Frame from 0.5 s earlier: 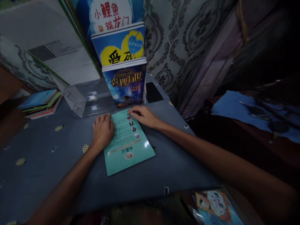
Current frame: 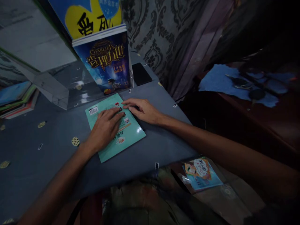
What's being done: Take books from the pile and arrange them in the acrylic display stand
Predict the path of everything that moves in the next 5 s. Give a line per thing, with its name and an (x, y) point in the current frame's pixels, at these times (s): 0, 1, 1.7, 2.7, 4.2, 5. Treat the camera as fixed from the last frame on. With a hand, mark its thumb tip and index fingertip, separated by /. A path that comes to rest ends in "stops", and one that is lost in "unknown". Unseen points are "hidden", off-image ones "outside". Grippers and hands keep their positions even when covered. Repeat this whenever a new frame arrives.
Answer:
Journey to the West book with mint-green back cover: (115, 126) (114, 127) (112, 130) (105, 135) (102, 137) (84, 113)
left hand: (119, 120)/(125, 114) (141, 140)/(141, 130) (100, 157)/(112, 142) (125, 118)/(124, 108) (127, 153)/(125, 137) (48, 117)/(64, 117)
right hand: (129, 108)/(120, 106) (141, 133)/(133, 122) (143, 136)/(135, 132) (132, 111)/(122, 106) (118, 122)/(113, 115) (108, 110)/(104, 99)

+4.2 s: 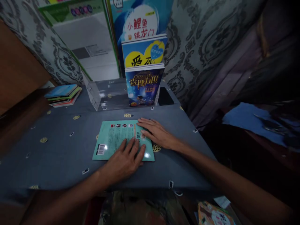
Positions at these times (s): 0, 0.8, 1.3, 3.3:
Journey to the West book with mint-green back cover: (124, 140) (120, 116) (95, 104) (79, 33)
left hand: (143, 161)/(144, 146) (104, 112)/(109, 115) (61, 77)/(70, 90) (53, 30)/(67, 49)
right hand: (140, 131)/(135, 124) (138, 119)/(134, 109) (111, 102)/(108, 102) (103, 43)/(107, 50)

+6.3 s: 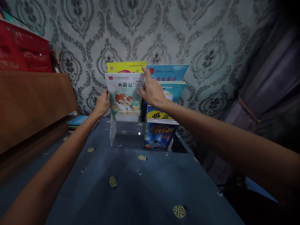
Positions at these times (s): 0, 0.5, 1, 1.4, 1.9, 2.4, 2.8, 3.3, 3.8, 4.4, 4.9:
Journey to the West book with mint-green back cover: (125, 95) (127, 96) (126, 99) (126, 105) stops
left hand: (112, 92)/(110, 96) (111, 92)/(112, 95) (111, 95)/(113, 97) (111, 100)/(113, 102) (112, 95)/(113, 93) (112, 96)/(114, 98) (112, 96)/(113, 98) (112, 95)/(114, 97) (112, 95)/(113, 98) (112, 96)/(112, 95) (148, 84)/(146, 77)
right hand: (140, 86)/(140, 72) (145, 83)/(142, 75) (145, 81)/(141, 78) (145, 89)/(140, 87) (145, 90)/(142, 83) (146, 92)/(142, 81) (135, 109)/(136, 98) (134, 106)/(140, 95) (134, 104)/(140, 95) (135, 106)/(140, 94) (181, 95)/(181, 88)

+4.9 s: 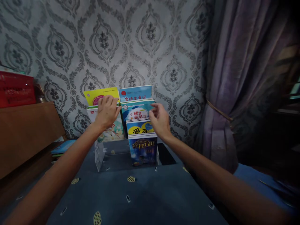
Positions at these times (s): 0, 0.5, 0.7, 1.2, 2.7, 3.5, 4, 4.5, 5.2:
left hand: (119, 106)/(118, 101) (123, 106)/(121, 104) (123, 106)/(121, 104) (122, 106)/(124, 105) (124, 119)/(124, 113) (106, 111)/(110, 109) (126, 126)/(125, 120) (128, 126)/(126, 118) (128, 127)/(124, 117)
right hand: (148, 112)/(148, 106) (147, 107)/(148, 104) (147, 107)/(148, 103) (147, 107)/(150, 105) (148, 107)/(151, 108) (151, 107)/(151, 106) (152, 116)/(151, 118) (153, 117)/(152, 119) (153, 116)/(152, 122)

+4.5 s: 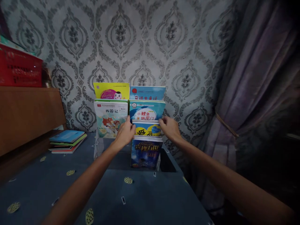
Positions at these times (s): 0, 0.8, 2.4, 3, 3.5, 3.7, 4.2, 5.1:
left hand: (134, 125)/(132, 116) (133, 126)/(131, 115) (133, 127)/(129, 116) (94, 112)/(91, 105) (100, 112)/(102, 113) (100, 112)/(103, 113) (89, 127)/(91, 125) (71, 145)/(70, 141)
right hand: (160, 120)/(158, 122) (160, 119)/(158, 125) (156, 110)/(161, 111) (145, 116)/(146, 110) (116, 124)/(125, 116) (114, 126)/(124, 118) (106, 153)/(108, 142) (99, 191)/(97, 194)

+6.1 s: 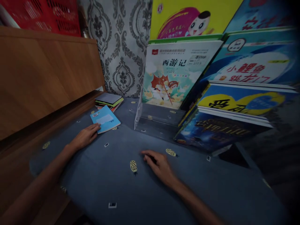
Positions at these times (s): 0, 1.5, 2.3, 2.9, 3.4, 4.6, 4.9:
thin light-blue book: (105, 119) (105, 130) (116, 146) (163, 177) (197, 202) (194, 202) (190, 197)
left hand: (97, 133)/(102, 130) (103, 122)/(100, 119) (116, 137)/(108, 134) (151, 168)/(143, 153) (173, 181)/(169, 174) (166, 176)/(167, 166) (166, 178)/(165, 170)
right hand: (146, 155)/(139, 154) (146, 156)/(140, 152) (198, 170)/(190, 159) (204, 168)/(194, 160) (197, 178)/(186, 173) (212, 191)/(204, 174) (209, 190)/(204, 173)

